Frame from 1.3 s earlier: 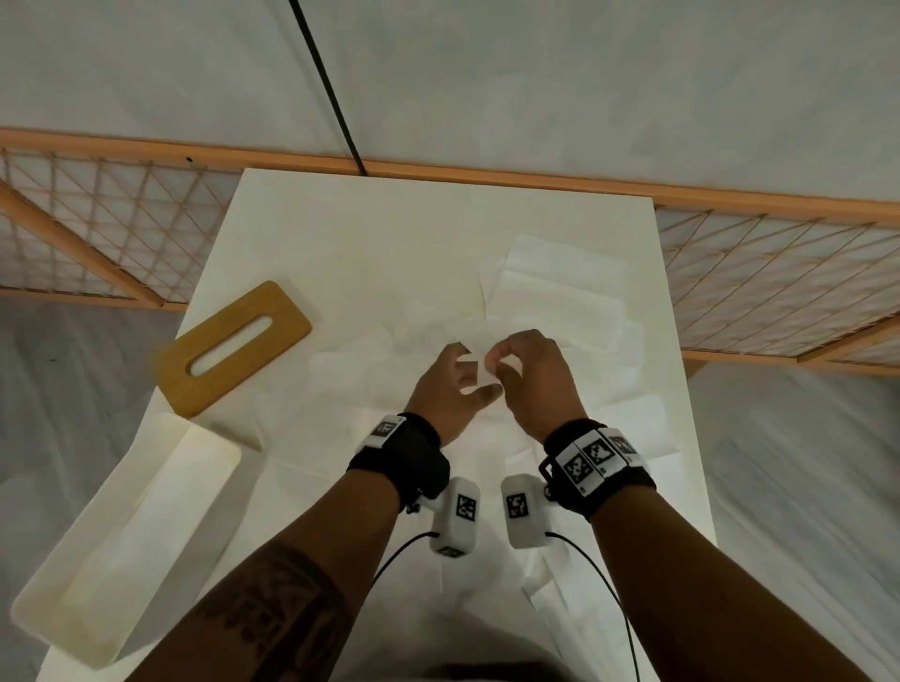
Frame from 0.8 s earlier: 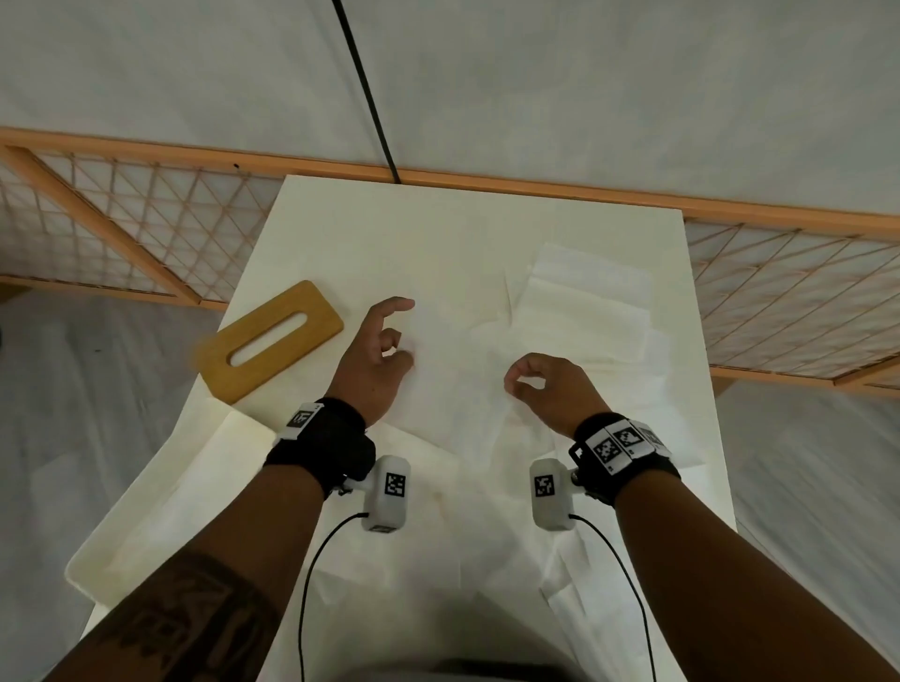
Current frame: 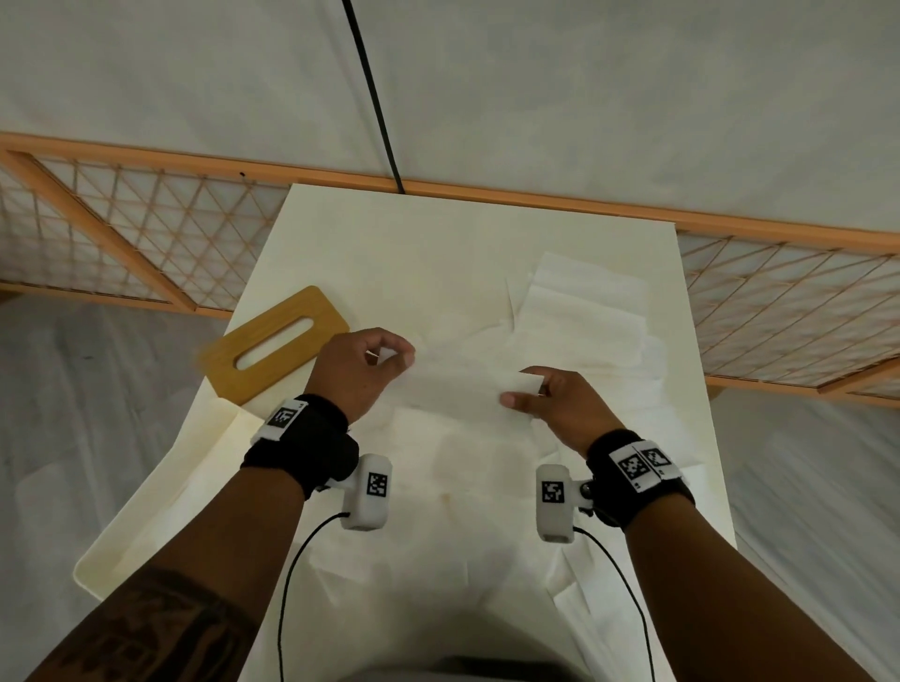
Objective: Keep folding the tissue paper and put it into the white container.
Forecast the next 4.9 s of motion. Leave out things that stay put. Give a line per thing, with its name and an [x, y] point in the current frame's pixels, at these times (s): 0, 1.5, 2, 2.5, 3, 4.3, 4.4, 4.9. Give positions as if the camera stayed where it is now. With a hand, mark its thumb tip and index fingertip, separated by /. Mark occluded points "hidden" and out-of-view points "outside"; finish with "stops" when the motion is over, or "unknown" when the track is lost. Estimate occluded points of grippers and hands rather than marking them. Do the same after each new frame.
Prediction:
white tissue sheet: [461, 387] [467, 449] [481, 455] [481, 455] [481, 455] hidden hidden hidden
white tissue sheet: hidden hidden [493, 384] [506, 375] [498, 363] [464, 410] [471, 407] [496, 443]
left hand: [411, 353]/[410, 355] [427, 420]/[419, 409] [422, 425]/[422, 402] [470, 436]/[480, 425] [465, 440]/[472, 425] [405, 380]/[408, 369] [404, 381]/[411, 375] [398, 409]/[428, 406]
right hand: [502, 394]/[503, 387] [515, 443]/[515, 431] [534, 408]/[545, 389] [539, 379]/[542, 374] [522, 355]/[522, 349] [533, 392]/[520, 377] [537, 392]/[521, 380] [568, 409]/[542, 405]

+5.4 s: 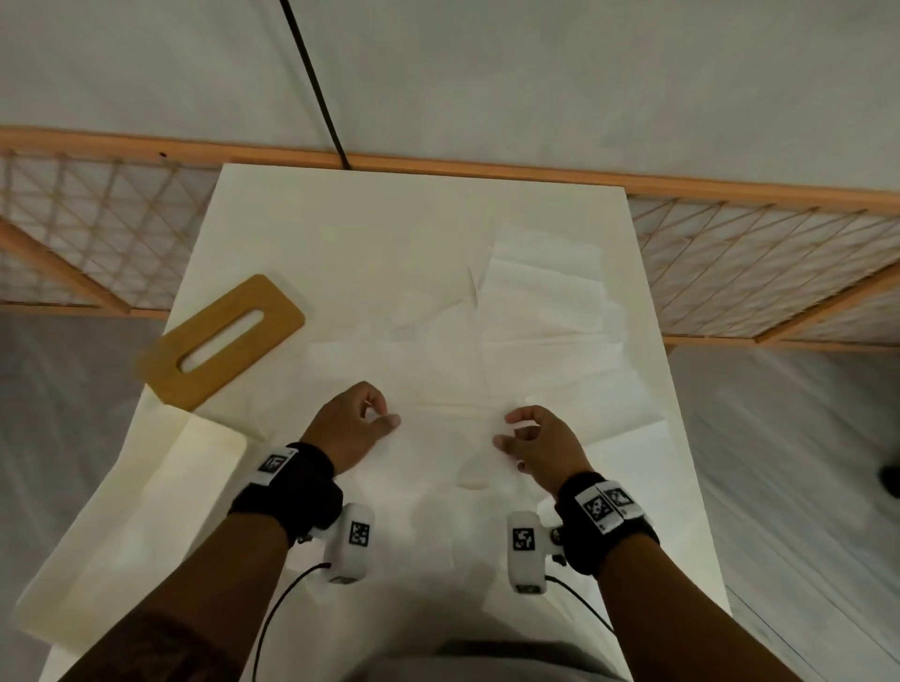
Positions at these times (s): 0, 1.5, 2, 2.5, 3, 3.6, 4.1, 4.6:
white tissue sheet: hidden [429, 370] [409, 378] [440, 368] [459, 348] [416, 347] [441, 376] [456, 391]
left hand: [395, 420]/[379, 417] [415, 427]/[420, 401] [406, 430]/[423, 410] [415, 444]/[432, 434] [450, 380]/[395, 302] [385, 342]/[388, 338] [387, 369]/[395, 364] [367, 378]/[378, 372]
right hand: [494, 440]/[507, 427] [465, 402]/[467, 386] [454, 373]/[460, 369] [481, 362]/[485, 359] [487, 339]/[484, 329] [466, 385]/[465, 366] [491, 370]/[479, 358] [513, 383]/[496, 371]

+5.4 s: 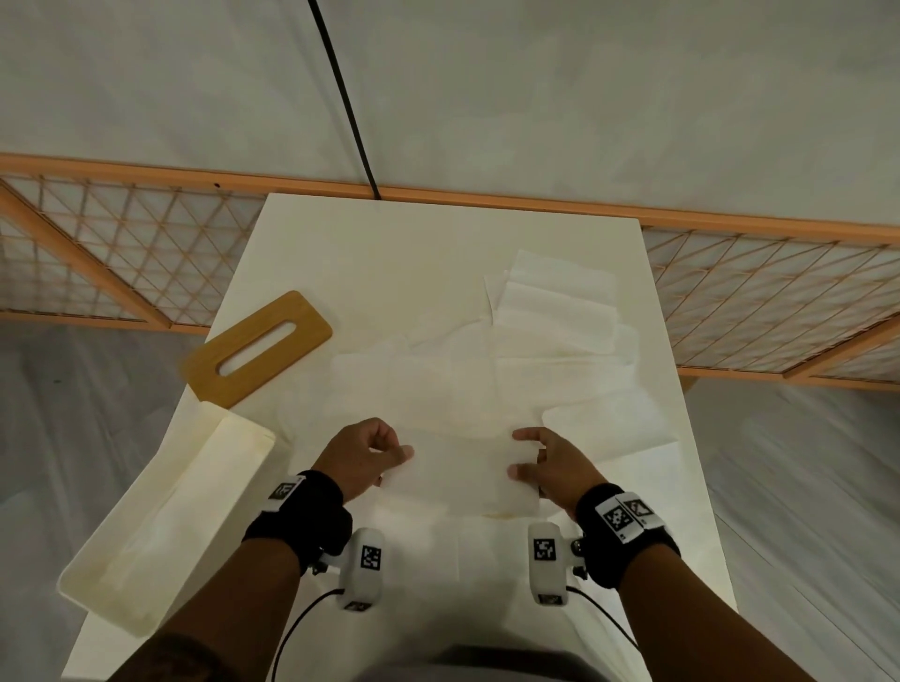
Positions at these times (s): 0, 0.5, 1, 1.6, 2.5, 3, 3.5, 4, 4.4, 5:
white tissue sheet: [458, 471] [458, 475] [466, 494] [466, 494] [466, 494] [466, 494] [466, 494] [466, 494] [466, 494] hidden
white tissue sheet: hidden hidden [443, 405] [459, 412] [512, 338] [480, 385] [460, 356] [457, 411] [459, 406] [466, 493]
left hand: [408, 452]/[391, 455] [402, 471]/[391, 468] [437, 468]/[446, 432] [440, 473]/[460, 455] [437, 346]/[472, 371] [450, 389]/[448, 401] [433, 365]/[471, 396] [410, 391]/[412, 380] [386, 407]/[397, 394] [406, 488]/[402, 483]
right hand: [508, 474]/[512, 441] [513, 465]/[523, 437] [486, 433]/[481, 415] [502, 412]/[503, 408] [554, 338]/[544, 327] [521, 388]/[496, 371] [497, 371]/[475, 345] [524, 372]/[504, 376] [528, 408]/[514, 400] [536, 488]/[524, 485]

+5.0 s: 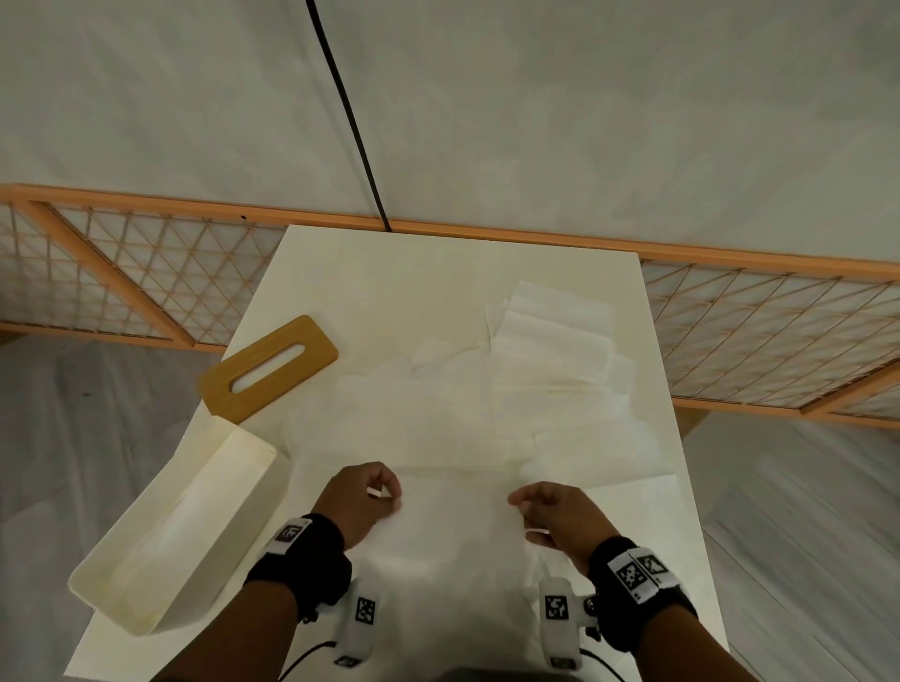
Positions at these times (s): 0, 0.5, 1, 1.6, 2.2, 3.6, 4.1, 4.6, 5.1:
white tissue sheet: [454, 513] [451, 505] [474, 502] [468, 475] [444, 461] [205, 495] [193, 520] stops
spread pile of loose white tissues: [513, 401] [513, 401] [513, 401] [513, 401] [513, 401] [513, 401] [493, 424] [487, 392] [479, 364]
left hand: [398, 507]/[393, 501] [395, 495]/[392, 491] [451, 497]/[462, 465] [469, 477]/[464, 448] [447, 477]/[430, 431] [217, 531]/[192, 516] [382, 536]/[372, 484] [413, 483]/[389, 432] [391, 463]/[395, 436]
right hand: [524, 512]/[512, 508] [514, 495]/[507, 484] [509, 497]/[506, 480] [506, 419]/[455, 449] [466, 455]/[477, 433] [260, 470]/[251, 445] [509, 526]/[540, 475] [503, 466]/[524, 416] [491, 429]/[485, 418]

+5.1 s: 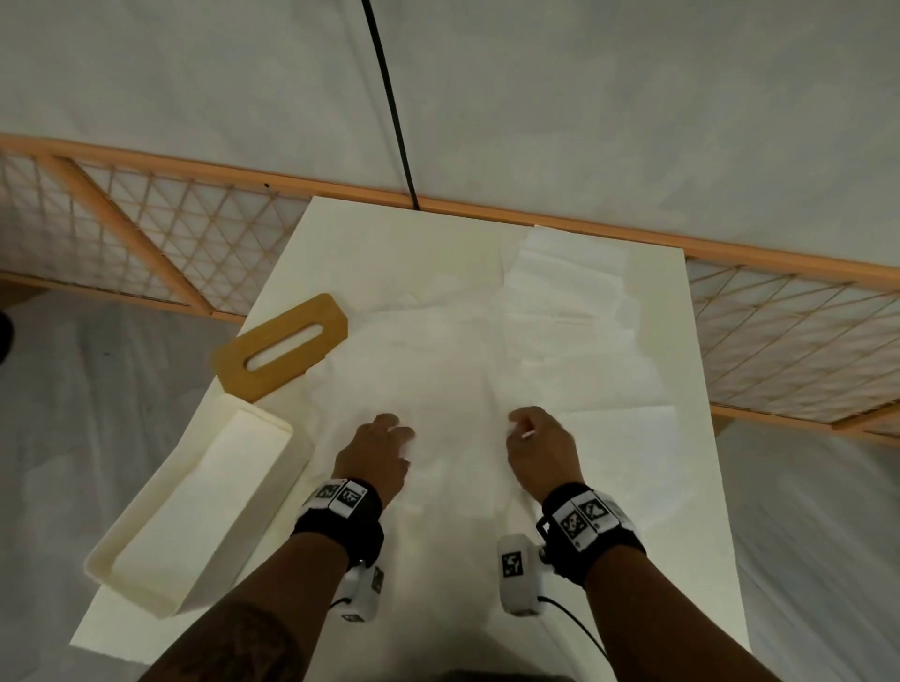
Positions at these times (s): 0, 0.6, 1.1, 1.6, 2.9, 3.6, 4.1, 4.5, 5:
white tissue sheet: [453, 443] [421, 468] [449, 455] [451, 441] [472, 446] [459, 501] [453, 535] stops
white tissue sheet: hidden hidden hidden hidden hidden [426, 430] [426, 430] [427, 426] [471, 413]
left hand: [407, 457]/[412, 428] [409, 507]/[410, 481] [390, 430]/[382, 415] [383, 434]/[397, 418] [445, 414]/[444, 412] [415, 486]/[394, 485] [387, 427]/[363, 405] [374, 400]/[366, 389] [420, 396]/[403, 341]
right hand: [515, 431]/[509, 418] [456, 448]/[466, 454] [498, 463]/[509, 435] [515, 449]/[550, 384] [527, 425]/[533, 422] [518, 493]/[533, 462] [489, 456]/[510, 437] [480, 428]/[499, 444] [542, 411]/[537, 400]

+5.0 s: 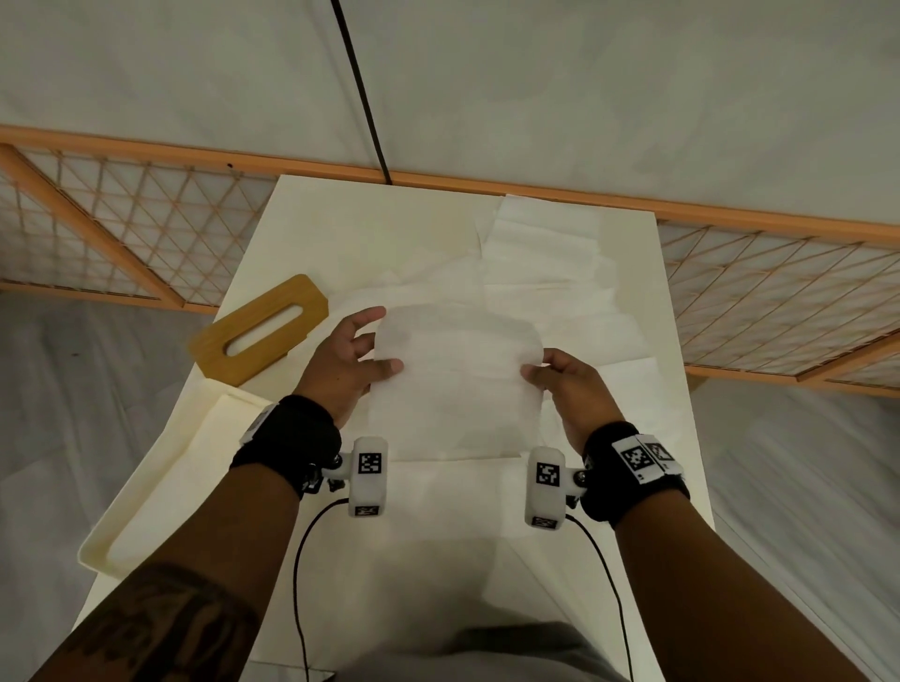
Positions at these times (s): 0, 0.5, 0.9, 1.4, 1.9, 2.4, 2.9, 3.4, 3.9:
white tissue sheet: [457, 377] [480, 382] [478, 416] [467, 485] [457, 503] [432, 482] stops
white tissue sheet: hidden hidden hidden hidden [433, 410] [433, 410] [432, 407] [486, 376] [479, 379]
left hand: [406, 366]/[385, 314] [402, 370]/[396, 328] [399, 382]/[415, 378] [406, 463]/[392, 443] [406, 493]/[406, 468] [407, 491]/[408, 468] [399, 487]/[404, 478] [413, 452]/[405, 420] [423, 366]/[426, 359]
right hand: [525, 374]/[520, 364] [555, 387]/[539, 380] [564, 383]/[536, 379] [525, 462]/[519, 450] [513, 481]/[510, 458] [484, 410]/[493, 409] [476, 395]/[497, 406] [522, 364]/[523, 352] [532, 383]/[516, 367]

